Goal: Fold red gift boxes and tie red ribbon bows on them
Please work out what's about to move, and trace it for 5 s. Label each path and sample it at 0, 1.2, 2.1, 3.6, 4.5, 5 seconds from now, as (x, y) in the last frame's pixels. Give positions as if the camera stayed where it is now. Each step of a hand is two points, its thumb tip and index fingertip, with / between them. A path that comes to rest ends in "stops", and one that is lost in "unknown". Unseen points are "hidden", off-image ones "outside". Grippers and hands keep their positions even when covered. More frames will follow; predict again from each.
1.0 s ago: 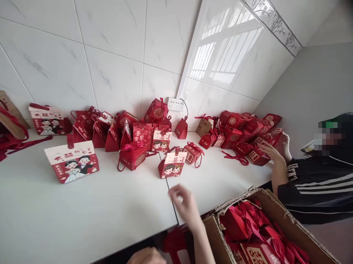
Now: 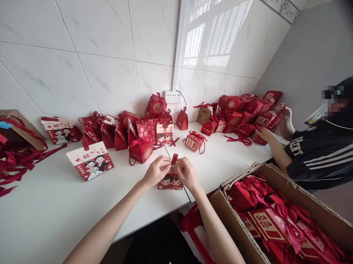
red and cream gift box with two cartoon faces: (170, 177) (125, 212) (129, 212) (132, 218) (133, 216) (137, 208)
left hand: (170, 165)/(171, 163) (126, 194)/(133, 182) (125, 192)/(131, 180) (130, 196)/(130, 190) (128, 193)/(127, 191) (129, 222)/(122, 197)
right hand: (177, 165)/(174, 164) (136, 191)/(133, 190) (137, 188)/(133, 188) (135, 193)/(134, 184) (133, 193)/(137, 190) (145, 211)/(149, 185)

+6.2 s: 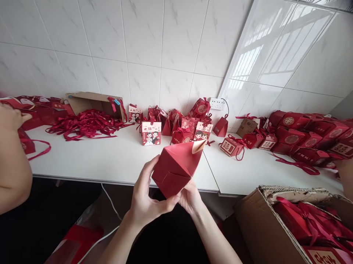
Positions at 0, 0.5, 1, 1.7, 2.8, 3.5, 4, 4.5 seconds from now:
red and cream gift box with two cartoon faces: (176, 168) (178, 173) (186, 164) (183, 162) (260, 211) outside outside hidden
left hand: (175, 192)/(157, 157) (173, 196)/(154, 162) (164, 162)/(172, 160) (178, 182)/(164, 164) (235, 197)/(234, 202) outside outside (315, 211)/(317, 224)
right hand: (179, 180)/(176, 172) (184, 181)/(182, 170) (200, 171)/(193, 172) (205, 163)/(199, 167) (293, 200)/(261, 196) unknown

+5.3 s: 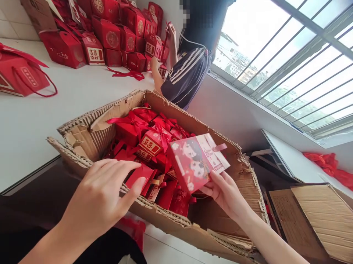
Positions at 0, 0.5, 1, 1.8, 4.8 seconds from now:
red and cream gift box with two cartoon faces: (197, 161) (193, 185) (197, 192) (230, 185) hidden
left hand: (142, 181)/(143, 168) (171, 203)/(176, 167) (170, 207)/(170, 188) (168, 213)/(156, 202) unknown
right hand: (209, 170)/(203, 165) (210, 187)/(210, 175) (228, 205)/(219, 179) (237, 184)/(241, 175) outside

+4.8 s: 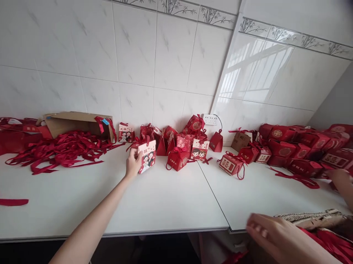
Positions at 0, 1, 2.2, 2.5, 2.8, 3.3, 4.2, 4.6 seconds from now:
red and cream gift box with cartoon bride in white and groom: (147, 157) (211, 196) (211, 200) (209, 203) (208, 202) (211, 198) stops
left hand: (143, 152)/(141, 153) (215, 173)/(211, 169) (213, 181)/(218, 171) (213, 183)/(218, 171) (213, 183)/(218, 171) (211, 179)/(217, 168) stops
right hand: (244, 221)/(249, 235) (217, 182)/(215, 182) (217, 185)/(217, 185) (217, 187)/(217, 187) (217, 185)/(217, 186) (218, 183)/(216, 183) stops

